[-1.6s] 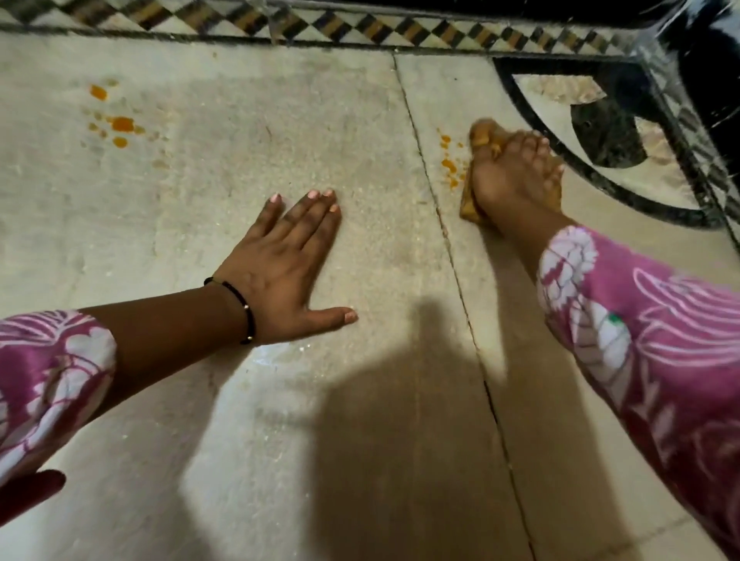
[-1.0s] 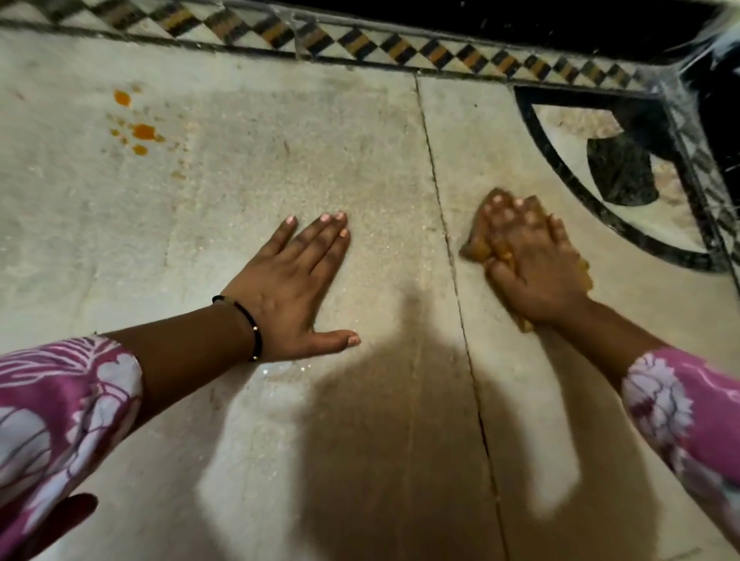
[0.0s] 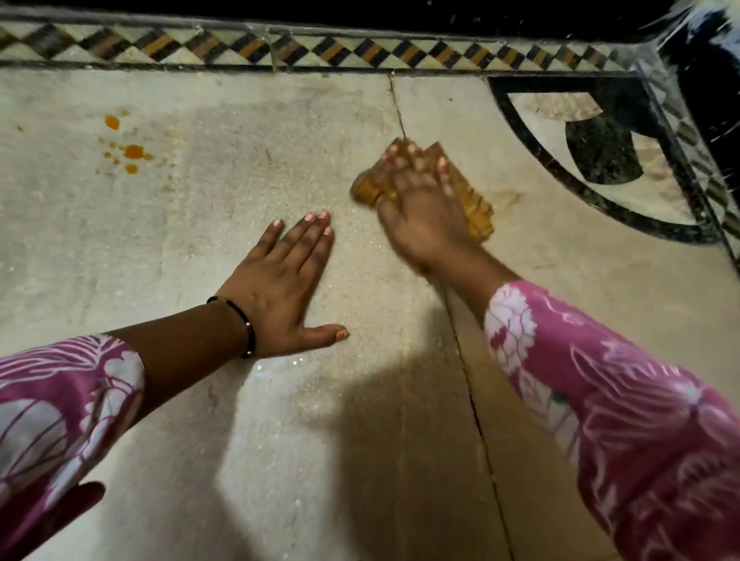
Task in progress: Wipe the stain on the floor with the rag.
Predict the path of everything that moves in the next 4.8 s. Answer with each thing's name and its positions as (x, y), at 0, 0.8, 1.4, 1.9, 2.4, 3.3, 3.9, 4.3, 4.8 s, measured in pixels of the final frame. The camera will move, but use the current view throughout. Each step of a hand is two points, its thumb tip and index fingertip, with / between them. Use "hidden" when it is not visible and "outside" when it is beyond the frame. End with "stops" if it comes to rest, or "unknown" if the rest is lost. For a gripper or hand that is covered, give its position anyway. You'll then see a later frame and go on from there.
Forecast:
mustard yellow patterned rag: (430, 201) (410, 273) (489, 368) (467, 355) (408, 194) (442, 369) (284, 222) (126, 168) (207, 156)
left hand: (351, 324)/(327, 226) (350, 323)/(327, 220) (347, 327)/(328, 224) (347, 327)/(330, 224) (349, 324)/(326, 221) (220, 343)/(186, 215) (99, 308)/(44, 219) (99, 306)/outside (102, 309)/(2, 205)
right hand: (379, 196)/(386, 155) (361, 284)/(367, 229) (602, 450)/(653, 434) (391, 380)/(385, 322) (340, 184)/(354, 137) (368, 342)/(418, 294) (205, 190)/(212, 136) (24, 180)/(3, 139) (102, 127)/(113, 86)

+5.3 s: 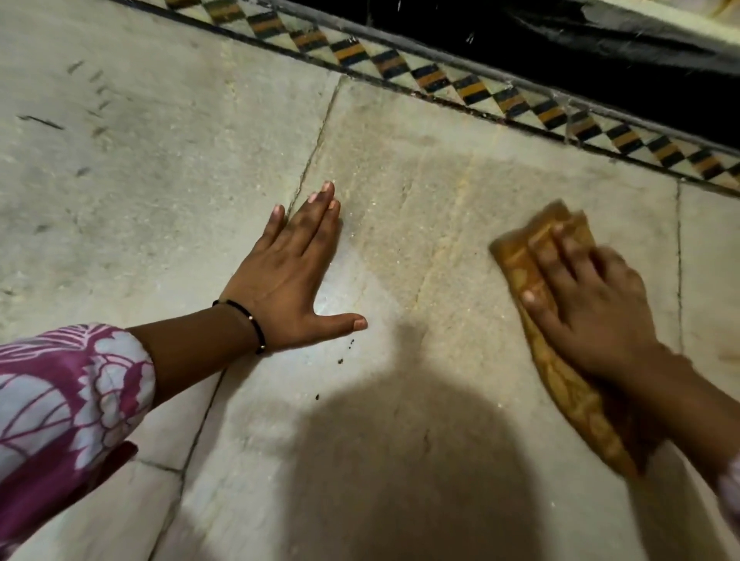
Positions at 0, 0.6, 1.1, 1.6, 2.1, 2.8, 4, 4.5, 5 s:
mustard yellow patterned rag: (576, 335) (569, 367) (518, 328) (458, 253) (559, 259) (636, 319) (649, 526) (598, 440) (552, 529)
left hand: (372, 318)/(338, 200) (373, 316)/(336, 203) (377, 314)/(341, 206) (372, 312)/(334, 203) (370, 314)/(335, 203) (371, 314)/(338, 207) (371, 320)/(349, 213) (405, 326)/(423, 232) (507, 479)/(529, 399)
right hand: (525, 291)/(535, 243) (525, 303)/(538, 250) (462, 316)/(459, 256) (389, 225)/(397, 176) (512, 186)/(540, 151) (584, 240)/(602, 201) (573, 469)/(580, 408) (518, 377)/(531, 325) outside/(629, 489)

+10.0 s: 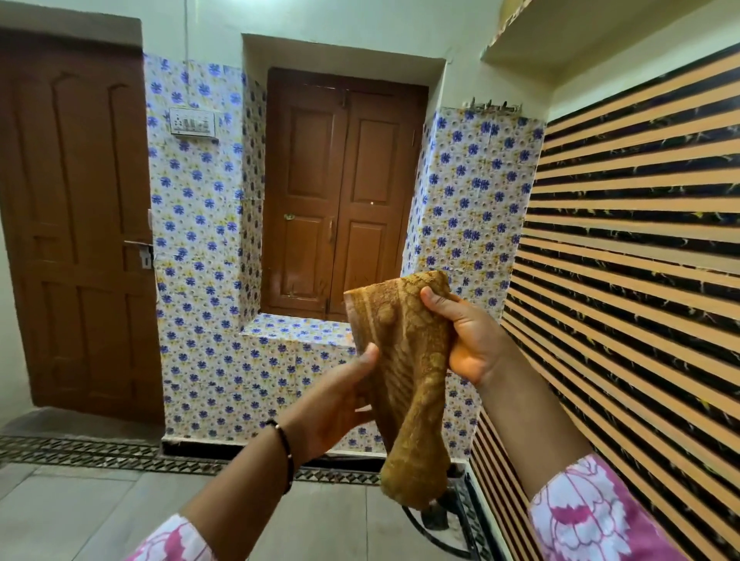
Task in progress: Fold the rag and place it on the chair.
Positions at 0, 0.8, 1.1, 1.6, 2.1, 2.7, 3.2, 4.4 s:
mustard yellow patterned rag: (407, 379) (388, 396) (399, 404) (420, 403) (390, 422) (440, 512) hidden hidden
left hand: (381, 346)/(398, 372) (360, 348)/(373, 353) (375, 389)/(368, 329) (383, 344)/(375, 350) (344, 364)/(353, 375) (394, 431)/(402, 423) unknown
right hand: (417, 293)/(405, 295) (430, 371)/(428, 350) (436, 372)/(433, 335) (466, 343)/(453, 343) (425, 385)/(443, 339) (470, 539)/(483, 459) unknown

